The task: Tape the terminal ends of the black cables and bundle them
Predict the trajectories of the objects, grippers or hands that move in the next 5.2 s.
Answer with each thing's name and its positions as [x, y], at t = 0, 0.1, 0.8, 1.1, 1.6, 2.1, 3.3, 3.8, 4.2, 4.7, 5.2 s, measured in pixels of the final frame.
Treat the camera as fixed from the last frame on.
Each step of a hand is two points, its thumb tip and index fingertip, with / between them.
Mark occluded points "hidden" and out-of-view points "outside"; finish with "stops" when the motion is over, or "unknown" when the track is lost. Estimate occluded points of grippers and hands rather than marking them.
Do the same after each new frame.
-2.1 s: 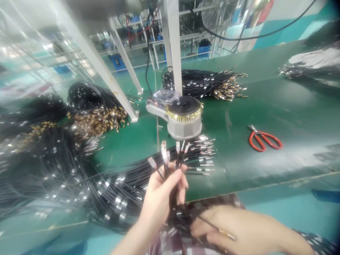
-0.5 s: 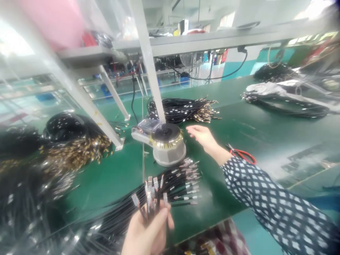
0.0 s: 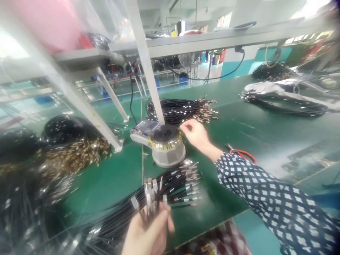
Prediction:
bunch of black cables with silver plugs: [150, 212] [151, 210] [152, 213] [153, 216] stops
small piece of yellow tape: [181, 127] [182, 125] [178, 152] [170, 192] [169, 194] stops
right hand: [181, 127]/[181, 128] [183, 126]/[182, 127] [178, 154]/[179, 153] [171, 202]/[177, 207] [167, 206]/[172, 208] [167, 206]/[172, 210] stops

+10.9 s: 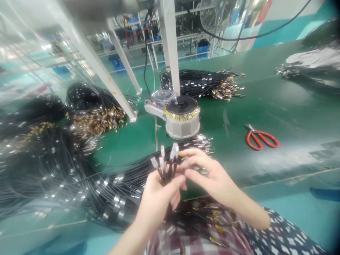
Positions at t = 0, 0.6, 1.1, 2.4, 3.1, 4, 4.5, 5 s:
small piece of yellow tape: [181, 154] [183, 167] [180, 168] [179, 165] [180, 165] [179, 171] hidden hidden
left hand: [187, 176]/[185, 173] [186, 175]/[179, 168] [188, 176]/[180, 164] [185, 174]/[177, 171] [182, 171]/[180, 173] [183, 182]/[181, 194] [188, 173]/[185, 172] [188, 170]/[186, 176]
right hand: [185, 171]/[183, 170] [184, 168]/[197, 165] [182, 166]/[194, 165] [189, 155]/[183, 159] [181, 161]/[184, 168] [179, 170]/[181, 173] [199, 148]/[186, 152] [182, 167]/[187, 167]

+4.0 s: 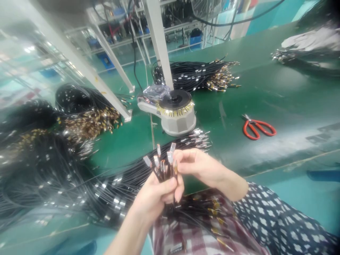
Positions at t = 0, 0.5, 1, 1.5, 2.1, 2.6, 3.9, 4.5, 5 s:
bunch of black cables with silver plugs: [165, 176] [167, 172] [168, 170] [164, 172] [157, 169] [158, 169] [159, 175] [161, 178] [161, 178]
small piece of yellow tape: hidden hidden hidden hidden hidden [190, 103] [178, 154] [176, 157] [177, 157]
left hand: [179, 180]/[178, 192] [185, 170]/[182, 169] [185, 167]/[183, 172] [188, 168]/[181, 162] [178, 162]/[176, 154] [178, 165]/[178, 158] [180, 168]/[173, 154] stops
right hand: [175, 168]/[177, 171] [194, 143]/[181, 149] [179, 164]/[184, 164] [174, 166]/[186, 172] [198, 168]/[195, 170] [190, 100]/[189, 106] [179, 157]/[184, 161] stops

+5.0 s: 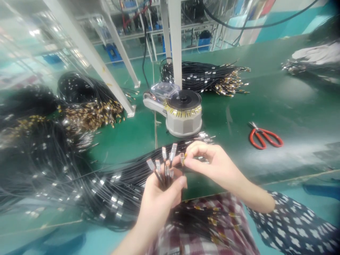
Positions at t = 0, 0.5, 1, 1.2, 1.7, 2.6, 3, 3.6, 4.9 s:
bunch of black cables with silver plugs: [165, 181] [165, 182] [160, 178] [162, 177] [163, 179] [166, 174] [168, 174] [165, 173] [176, 178]
red-handled scissors: [263, 135] [263, 135] [263, 135] [263, 135] [263, 135] [263, 135] [263, 135] [263, 135] [253, 181]
small piece of yellow tape: hidden hidden hidden hidden hidden [189, 152] [190, 152] [190, 153] [266, 213]
left hand: [188, 174]/[180, 157] [188, 175]/[182, 157] [184, 173]/[182, 170] [185, 173]/[183, 174] [187, 172]/[181, 175] [182, 170]/[181, 172] [186, 170]/[180, 169] [188, 172]/[182, 172] [197, 182]/[195, 185]
right hand: [185, 160]/[190, 165] [185, 161]/[190, 164] [186, 160]/[187, 167] [184, 162]/[186, 168] [183, 164]/[188, 172] [196, 163]/[193, 162] [183, 162]/[186, 166] [197, 152]/[197, 157] [262, 162]/[242, 202]

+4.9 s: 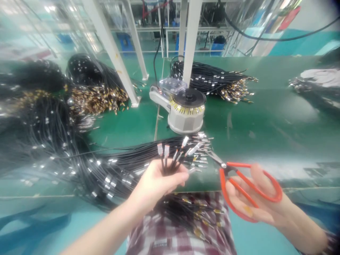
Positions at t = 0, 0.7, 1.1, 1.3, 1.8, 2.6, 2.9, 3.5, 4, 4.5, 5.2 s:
bunch of black cables with silver plugs: [169, 169] [173, 179] [172, 181] [171, 182] [162, 167] [116, 151] [135, 172] [140, 167] [143, 168] [143, 168] [140, 165]
red-handled scissors: [242, 181] [233, 186] [230, 189] [226, 188] [242, 154] [241, 151] stops
small piece of yellow tape: [248, 210] hidden hidden hidden hidden [182, 151] [177, 157] [167, 159] [165, 161] stops
single black cable with silver plug: hidden hidden hidden hidden [185, 166] [181, 160] [178, 166] [163, 157] [165, 157] [166, 157] [163, 158]
left hand: [190, 175]/[187, 177] [192, 189]/[193, 193] [192, 190]/[191, 193] [191, 190]/[191, 192] [182, 171]/[180, 172] [130, 151]/[130, 161] [165, 175]/[161, 165] [166, 163]/[164, 158] [167, 164]/[165, 158] [166, 165]/[166, 159] [163, 159]/[163, 165]
right hand: [253, 165]/[228, 199] [227, 185]/[241, 188] [225, 185]/[236, 189] [220, 195]/[239, 191] [229, 157]/[241, 160] [180, 156]/[184, 165] [176, 162]/[181, 170] [169, 160]/[181, 158] [168, 162]/[176, 158] [168, 161]/[175, 157] [167, 163]/[174, 160]

